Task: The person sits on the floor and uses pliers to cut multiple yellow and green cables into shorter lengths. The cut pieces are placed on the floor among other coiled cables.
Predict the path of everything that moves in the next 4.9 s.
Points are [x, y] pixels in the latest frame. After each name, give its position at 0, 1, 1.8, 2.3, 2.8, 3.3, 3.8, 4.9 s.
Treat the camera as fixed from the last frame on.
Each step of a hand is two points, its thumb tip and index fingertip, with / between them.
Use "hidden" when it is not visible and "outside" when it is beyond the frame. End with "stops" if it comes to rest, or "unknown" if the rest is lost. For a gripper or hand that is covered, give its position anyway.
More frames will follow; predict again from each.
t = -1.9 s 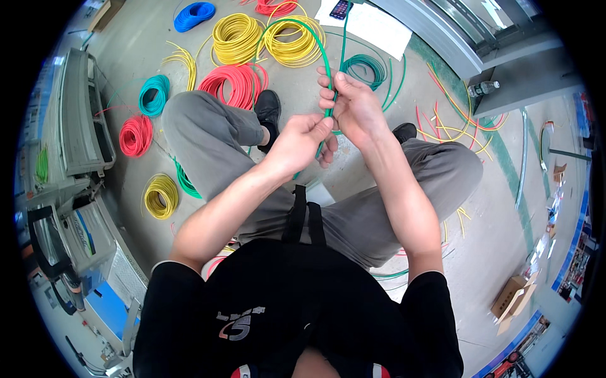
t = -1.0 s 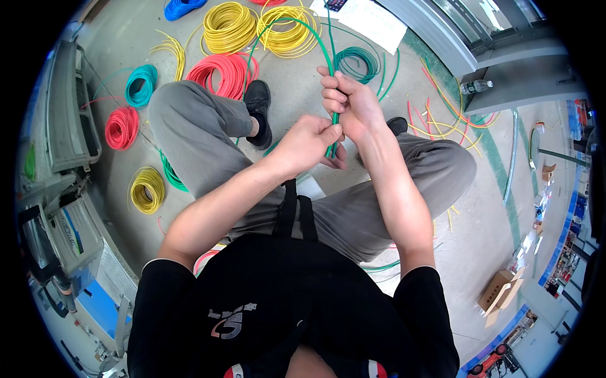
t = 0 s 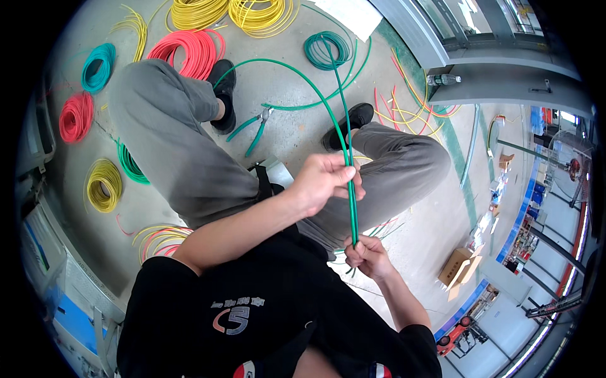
green-handled pliers: [258, 123] [258, 123] [329, 142] [324, 145] [326, 144] [241, 137] stops
thin dark green wire: [350, 156] [393, 160] [399, 173] [401, 184] [461, 177] [487, 121] [438, 94] [394, 100]
green cable length: [352, 194] [390, 165] [398, 155] [400, 172] [455, 166] [480, 113] [284, 85] hidden
left hand: [354, 169]/[359, 172] [355, 162]/[355, 169] [320, 161]/[325, 146] [317, 163]/[332, 151] [349, 139]/[337, 152] [306, 80]/[295, 64] [273, 104]/[272, 101] [190, 148]/[191, 150]
right hand: [360, 245]/[343, 246] [366, 110]/[356, 117] [386, 148]/[374, 159] [386, 156]/[374, 167] [433, 134]/[429, 145] unknown

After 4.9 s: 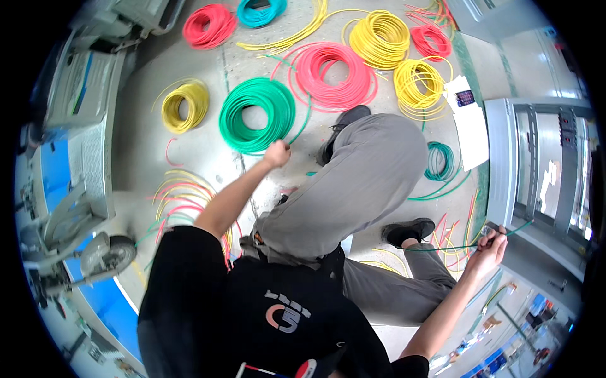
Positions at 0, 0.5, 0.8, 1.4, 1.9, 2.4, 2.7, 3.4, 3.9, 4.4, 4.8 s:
thin dark green wire: [464, 247] [462, 261] [525, 228] [466, 278] [458, 233] [443, 209] [448, 217] [444, 216] [429, 279] [389, 279] [391, 293]
green cable length: [295, 138] [212, 151] [115, 75] [458, 291] [460, 225] [431, 211] [450, 213] [445, 212] [430, 272] [386, 281] [388, 295]
left hand: [288, 151]/[286, 153] [236, 158]/[236, 158] unknown
right hand: [504, 235]/[501, 226] [496, 244]/[490, 235] [517, 224]/[510, 207] [491, 267]/[484, 251] [484, 210]/[477, 203] [449, 198]/[437, 193] [460, 199]/[455, 195] [455, 196]/[450, 190] [419, 304]/[409, 299] [364, 321]/[358, 314] [417, 274]/[412, 264]

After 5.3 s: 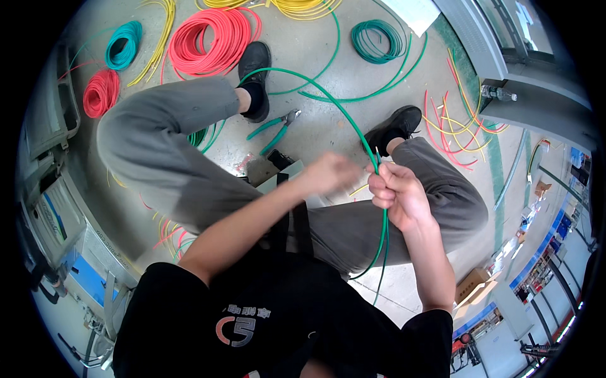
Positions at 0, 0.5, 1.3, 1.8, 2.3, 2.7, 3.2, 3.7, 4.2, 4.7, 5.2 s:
green-handled pliers: [281, 125] [304, 124] [343, 173] [340, 158] [288, 140] stops
thin dark green wire: [387, 227] [425, 172] [418, 228] [437, 271] [563, 253] [518, 131] [546, 195] [465, 168] [464, 161] stops
green cable length: [384, 227] [398, 210] [409, 229] [432, 270] [586, 233] hidden [365, 72] [369, 65] [304, 19] stops
green cable length: [383, 91] [383, 91] [383, 91] [383, 91] [383, 91] [383, 91] [383, 91] [383, 91] [390, 96] [506, 135] [511, 127]
left hand: [359, 175]/[353, 177] [300, 138]/[295, 127] [329, 191]/[353, 170] [352, 171]/[334, 169] [449, 123]/[456, 93] [356, 134]/[361, 126] [315, 76]/[313, 76] [315, 79]/[313, 74] [338, 114]/[339, 109] [382, 120]/[390, 111] [184, 103]/[187, 103]
right hand: [382, 165]/[367, 170] [384, 176]/[367, 183] [385, 180]/[368, 187] [430, 209]/[415, 213] unknown

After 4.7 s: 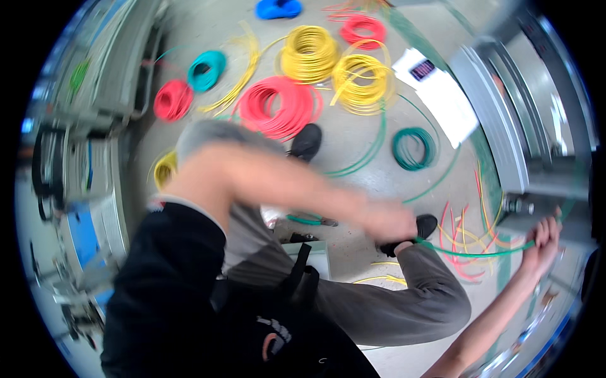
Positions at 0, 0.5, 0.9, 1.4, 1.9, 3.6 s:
green cable length: [507, 251] [510, 244] [492, 246] [501, 237] [498, 241] [434, 162]
long green coil cable: hidden [229, 145] [281, 170] hidden hidden [342, 165]
left hand: [391, 226]/[401, 219] [240, 152]/[241, 153] [285, 181]/[282, 173] [292, 136]/[293, 135] [324, 52]/[326, 59] [274, 184]/[277, 202]
right hand: [557, 222]/[555, 212] [543, 222]/[533, 210] [531, 218]/[521, 206] [534, 221]/[523, 209] [550, 217]/[537, 203] [467, 144]/[465, 140]

